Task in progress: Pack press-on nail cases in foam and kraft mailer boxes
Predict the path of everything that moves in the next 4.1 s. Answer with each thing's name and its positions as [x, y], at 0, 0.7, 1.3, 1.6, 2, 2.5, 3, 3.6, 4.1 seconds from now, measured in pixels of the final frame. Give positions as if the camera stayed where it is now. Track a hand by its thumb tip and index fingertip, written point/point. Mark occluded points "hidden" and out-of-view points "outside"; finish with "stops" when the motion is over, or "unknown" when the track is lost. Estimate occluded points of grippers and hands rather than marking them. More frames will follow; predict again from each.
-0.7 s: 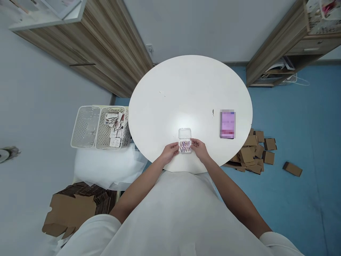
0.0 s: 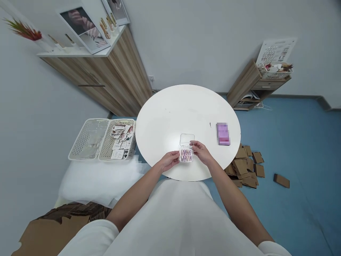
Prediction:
clear plastic nail case: [186, 151] [189, 151] [192, 147] [188, 146] [162, 146] [145, 142] stops
card of pink press-on nails: [186, 155] [189, 152] [193, 148] [188, 146] [162, 146] [145, 142] stops
left hand: [180, 154]/[183, 153] [183, 152]/[186, 151] [185, 150]/[187, 151] [179, 152]/[179, 146] [159, 152]/[156, 146] [142, 145]/[142, 141] [145, 145]/[141, 142] [147, 157]/[139, 153] [125, 184]/[124, 179]
right hand: [193, 146]/[190, 143] [195, 153]/[196, 148] [197, 149]/[199, 145] [193, 148]/[195, 144] [165, 150]/[168, 144] [145, 149]/[152, 140] [144, 148]/[152, 139] [152, 147]/[156, 143] [133, 166]/[136, 163]

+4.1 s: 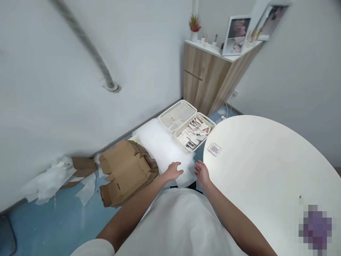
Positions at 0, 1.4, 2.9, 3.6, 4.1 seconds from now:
white foam sheet: hidden [157, 143] [155, 145] [218, 173] [259, 189]
left hand: [183, 171]/[181, 165] [163, 151]/[165, 153] [170, 159]/[171, 156] [213, 173]/[210, 163] [244, 186]/[240, 171]
right hand: [198, 164]/[198, 162] [168, 157]/[164, 153] [165, 151]/[167, 146] [243, 183]/[241, 178] [277, 212]/[275, 207]

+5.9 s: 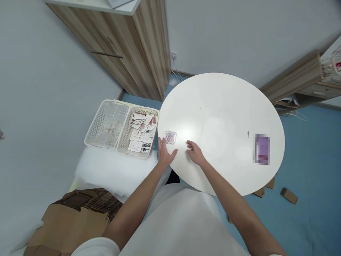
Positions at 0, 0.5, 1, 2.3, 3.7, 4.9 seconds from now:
clear plastic nail case: [170, 137] [174, 141] [208, 157] [214, 159] [209, 165] hidden
white foam sheet: [216, 151] [216, 151] [216, 151] [213, 157] [213, 149] [212, 158]
card of pink press-on nails: [170, 137] [174, 142] [208, 158] hidden hidden hidden
left hand: [176, 151]/[164, 138] [171, 148]/[168, 138] [202, 167]/[204, 156] [201, 173]/[204, 173] [200, 164]/[201, 155] [210, 177]/[208, 174]
right hand: [188, 151]/[187, 142] [180, 151]/[180, 141] [215, 170]/[213, 159] [218, 184]/[218, 172] [221, 172]/[215, 164] [217, 179]/[213, 174]

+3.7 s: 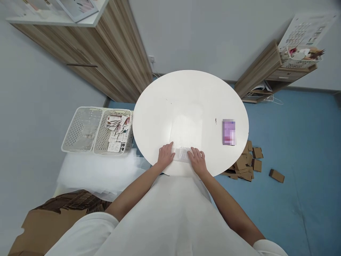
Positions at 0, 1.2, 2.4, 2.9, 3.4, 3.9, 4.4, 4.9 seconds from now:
white foam sheet: [185, 139] [183, 147] [184, 141] [184, 147] [182, 151] [181, 150] [182, 145] [183, 146]
left hand: [174, 153]/[175, 145] [181, 163]/[181, 161] [177, 151]/[178, 145] [179, 164]/[182, 154] [179, 166]/[181, 160] [172, 153]/[171, 153] [175, 155]/[173, 145] [178, 162]/[181, 151]
right hand: [194, 158]/[188, 152] [187, 164]/[186, 161] [192, 151]/[189, 148] [186, 164]/[184, 157] [186, 167]/[185, 162] [189, 155]/[190, 153] [190, 159]/[190, 150] [184, 163]/[185, 154]

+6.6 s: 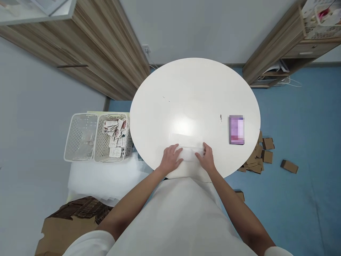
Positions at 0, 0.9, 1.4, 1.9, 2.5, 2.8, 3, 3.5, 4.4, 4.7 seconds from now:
white foam sheet: [187, 150] [186, 156] [180, 154] [178, 154] [179, 155] [177, 156] [178, 156] stops
left hand: [181, 159]/[181, 150] [186, 172]/[191, 163] [182, 176]/[189, 166] [177, 177]/[185, 167] [175, 179]/[182, 168] [172, 169]/[164, 158] [174, 165]/[164, 155] [177, 164]/[176, 166] [177, 167]/[181, 162] [178, 167]/[183, 160]
right hand: [197, 153]/[204, 143] [197, 164]/[197, 163] [192, 164]/[188, 159] [188, 160]/[185, 155] [185, 167]/[184, 156] [186, 166]/[184, 154] [186, 166]/[184, 154] [184, 167]/[181, 154] [185, 161]/[183, 150] [184, 167]/[182, 153]

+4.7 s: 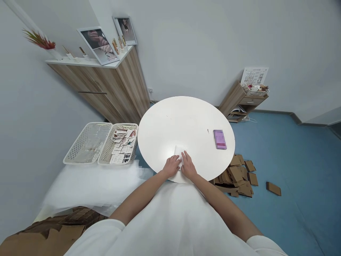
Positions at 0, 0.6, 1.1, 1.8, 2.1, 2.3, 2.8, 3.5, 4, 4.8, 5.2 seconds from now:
white foam sheet: [180, 156] [180, 162] [180, 165] [180, 163] [181, 163] [181, 163] [165, 153] [147, 136] stops
left hand: [178, 168]/[182, 162] [180, 169]/[181, 164] [181, 174]/[181, 169] [178, 164]/[172, 160] [177, 166]/[174, 165] [177, 166]/[175, 166] [160, 157]/[159, 156] [146, 145]/[142, 139] [150, 152]/[143, 144] [152, 174]/[151, 170] [113, 217]/[112, 206]
right hand: [184, 167]/[182, 154] [184, 176]/[179, 164] [185, 171]/[182, 169] [187, 173]/[184, 164] [185, 171]/[184, 164] [186, 170]/[184, 164] [167, 159]/[170, 153] [147, 143]/[153, 136] [154, 151]/[160, 145] [171, 172]/[169, 169] [146, 190]/[143, 185]

